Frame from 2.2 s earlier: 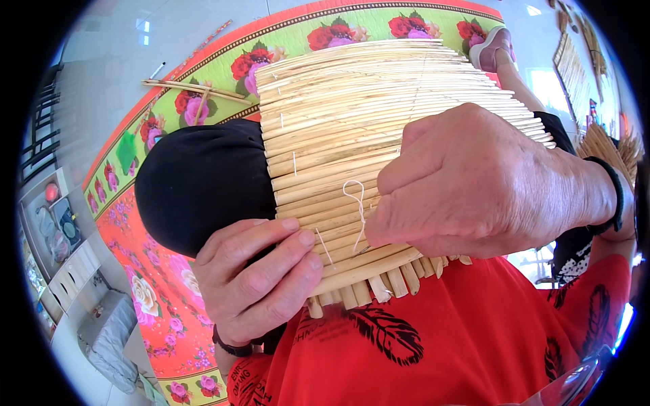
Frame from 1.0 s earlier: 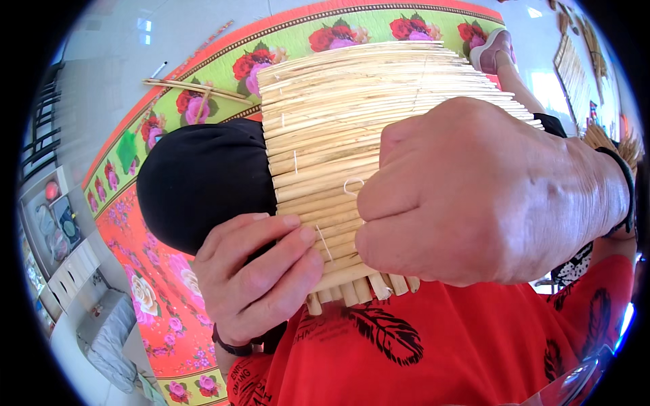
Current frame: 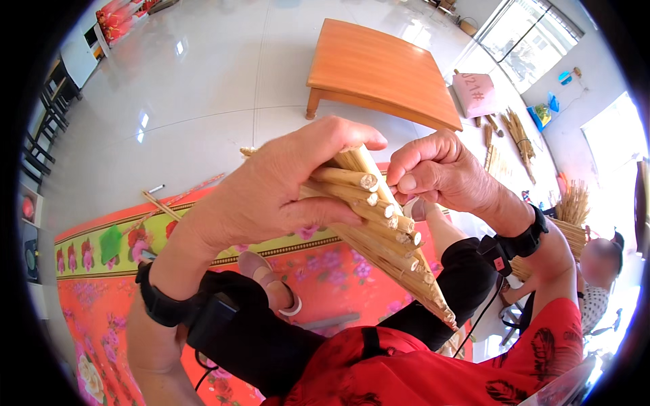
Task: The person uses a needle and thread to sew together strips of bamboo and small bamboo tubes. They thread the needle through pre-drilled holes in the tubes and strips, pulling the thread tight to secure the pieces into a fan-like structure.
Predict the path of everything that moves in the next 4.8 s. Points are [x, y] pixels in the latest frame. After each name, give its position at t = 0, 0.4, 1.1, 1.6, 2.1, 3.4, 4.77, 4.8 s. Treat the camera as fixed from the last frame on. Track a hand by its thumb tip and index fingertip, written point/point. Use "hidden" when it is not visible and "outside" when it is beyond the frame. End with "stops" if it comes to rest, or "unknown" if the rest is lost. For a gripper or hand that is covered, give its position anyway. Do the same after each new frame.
stitched bamboo stick panel: [378, 228] [377, 212] [393, 215] [373, 239] [358, 259] [352, 255] [358, 245] [361, 242]
sewing needle with white thread: hidden hidden hidden [374, 207] [329, 264] [335, 260] [372, 214] [375, 211]
left hand: [353, 224]/[373, 141] [358, 207]/[358, 157] [373, 207]/[376, 152] [329, 221]/[324, 187] [294, 247]/[283, 243] [306, 229]/[289, 228] [329, 221]/[313, 201] [329, 223]/[317, 198]
right hand: [395, 182]/[382, 183] [407, 173]/[394, 172] [419, 175]/[404, 171] [394, 160]/[373, 173] [342, 213]/[328, 210] [339, 187]/[328, 207] [362, 145]/[358, 169] [365, 142]/[360, 167]

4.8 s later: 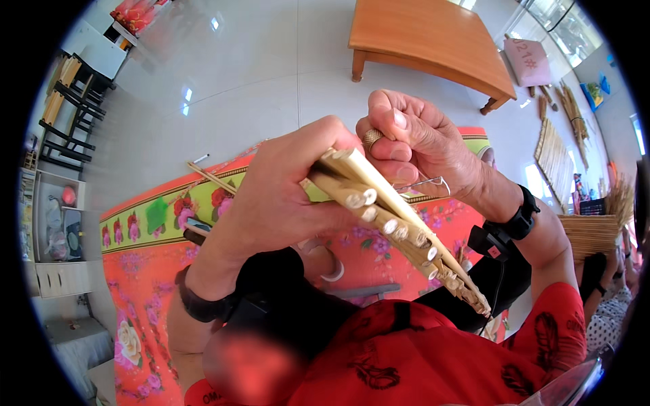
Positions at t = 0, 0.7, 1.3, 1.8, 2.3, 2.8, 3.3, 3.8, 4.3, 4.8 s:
stitched bamboo stick panel: [393, 220] [409, 213] [412, 212] [399, 228] [396, 234] [404, 224] [420, 196] [411, 196] [415, 193] [418, 200]
sewing needle with white thread: [410, 186] [425, 179] [430, 172] [407, 191] [386, 209] [403, 190] [435, 166] [433, 163] hidden hidden
left hand: [360, 197]/[346, 170] [370, 211]/[366, 159] [376, 204]/[370, 134] [353, 221]/[351, 175] [338, 220]/[337, 196] [359, 191]/[359, 173] [383, 193]/[385, 153] [371, 184]/[390, 136] [384, 171]/[401, 134] [387, 186]/[398, 152]
right hand: [396, 109]/[393, 137] [415, 102]/[416, 133] [423, 96]/[423, 131] [410, 114]/[410, 144] [414, 140]/[399, 167] [423, 194]/[426, 187] [441, 169]/[425, 162] [444, 165]/[427, 161] [455, 155]/[443, 153] [450, 170]/[443, 163]

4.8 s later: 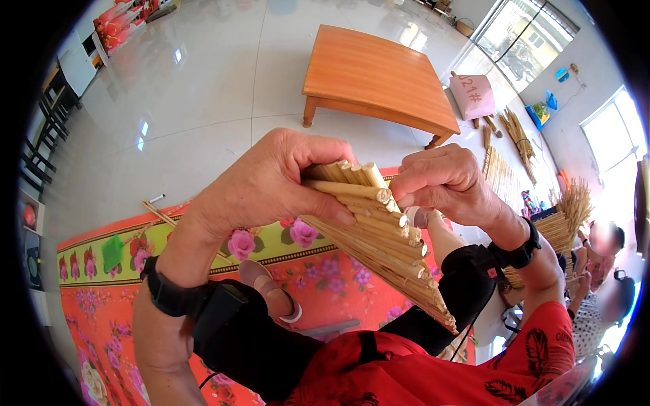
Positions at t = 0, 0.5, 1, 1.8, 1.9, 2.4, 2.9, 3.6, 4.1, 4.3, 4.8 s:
stitched bamboo stick panel: [376, 233] [374, 236] [375, 237] [358, 276] [358, 277] [360, 270] [361, 266] [342, 281] [349, 265] [336, 283] [293, 313]
sewing needle with white thread: hidden hidden hidden hidden hidden [341, 256] [350, 251] [382, 233] [398, 223] [389, 230] [298, 349]
left hand: [348, 224]/[357, 194] [347, 227]/[355, 195] [351, 224]/[362, 194] [300, 277]/[321, 251] [301, 276]/[320, 249] [301, 274]/[314, 249] [308, 273]/[317, 246] [303, 283]/[314, 249] [290, 289]/[300, 273] [272, 320]/[281, 306] [255, 354]/[263, 337]
right hand: [402, 206]/[395, 201] [395, 210]/[385, 199] [397, 210]/[390, 200] [371, 259]/[368, 250] [368, 258]/[365, 250] [362, 251]/[356, 239] [368, 233]/[358, 225] [364, 265]/[362, 254] [411, 218]/[412, 219] [391, 219]/[381, 223] [320, 338]/[321, 333]

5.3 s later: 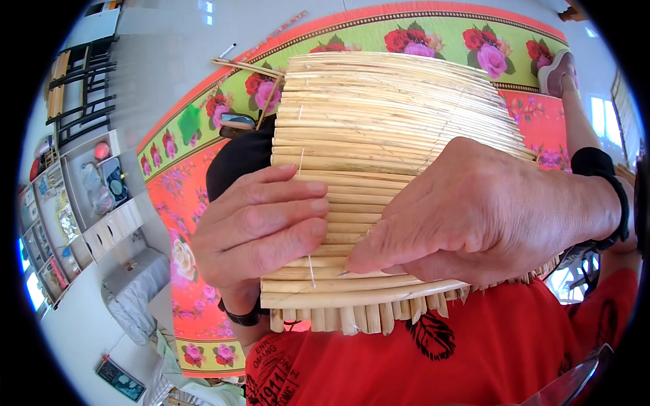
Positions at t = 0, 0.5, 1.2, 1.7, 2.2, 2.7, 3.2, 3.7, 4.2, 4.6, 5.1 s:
stitched bamboo stick panel: [384, 178] [387, 178] [387, 176] [380, 179] [384, 173] [430, 157] [586, 80] [587, 75] [595, 82] [597, 84] [577, 111]
sewing needle with white thread: [345, 272] [350, 274] [349, 275] [345, 275] [348, 276] [418, 198] hidden hidden hidden hidden hidden
left hand: [276, 287]/[320, 220] [269, 301]/[321, 222] [279, 287]/[320, 220] [308, 263]/[326, 220] [288, 276]/[323, 219] [356, 170]/[358, 112] [544, 29]/outside unknown
right hand: [406, 266]/[367, 261] [408, 266]/[368, 264] [406, 269]/[366, 264] [399, 262]/[362, 262] [405, 263]/[370, 256] [481, 203]/[445, 189] unknown

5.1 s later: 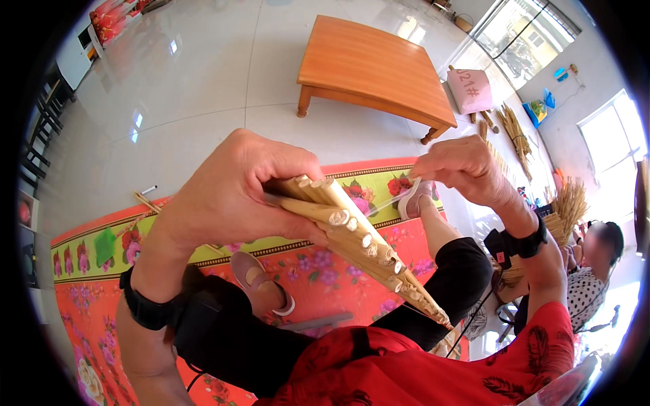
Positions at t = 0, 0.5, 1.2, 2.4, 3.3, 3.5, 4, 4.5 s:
stitched bamboo stick panel: [364, 242] [355, 253] [329, 242] [318, 256] [317, 264] [316, 263] [316, 262] [323, 242]
sewing needle with white thread: [414, 180] [350, 235] [325, 269] [328, 283] [323, 296] [328, 287] [327, 286] [329, 261]
left hand: [320, 226]/[319, 201] [294, 243]/[296, 223] [278, 270]/[282, 256] [239, 301]/[259, 278] [257, 292]/[260, 285] [257, 291]/[261, 283] [256, 289]/[259, 284] [290, 263]/[293, 244]
right hand: [422, 182]/[410, 175] [393, 232]/[379, 225] [357, 266]/[343, 252] [355, 285]/[348, 272] [360, 302]/[350, 293] [361, 288]/[347, 280] [358, 292]/[344, 275] [362, 257]/[340, 246]

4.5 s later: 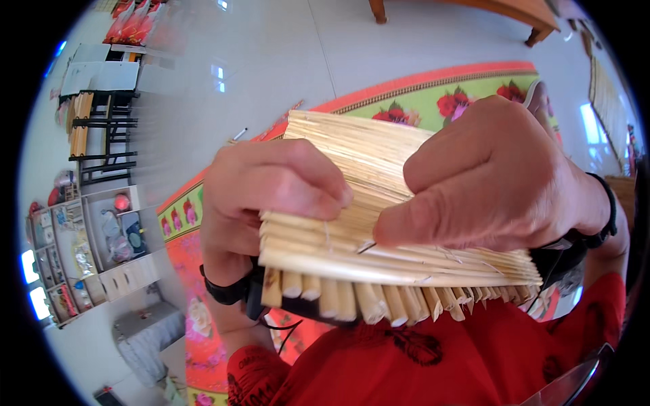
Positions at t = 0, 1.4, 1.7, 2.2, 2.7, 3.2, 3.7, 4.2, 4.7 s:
stitched bamboo stick panel: [376, 208] [452, 200] [447, 202] [453, 200] [444, 202] [436, 217] [422, 229] [396, 226] [384, 209]
sewing needle with white thread: [367, 248] hidden hidden hidden hidden hidden hidden [455, 168] [366, 260]
left hand: [323, 243]/[337, 210] [413, 187]/[404, 129] [412, 190]/[402, 132] [414, 183]/[402, 127] [402, 200]/[391, 148] [387, 207]/[381, 167] [376, 214]/[372, 186] [324, 248]/[333, 225] [291, 245]/[328, 236]
right hand: [420, 240]/[383, 230] [479, 178]/[468, 154] [470, 180]/[457, 161] [488, 162]/[464, 152] [475, 200]/[460, 180] [474, 210]/[437, 195] [462, 229]/[437, 220] [489, 170]/[474, 164] [421, 252]/[396, 239]

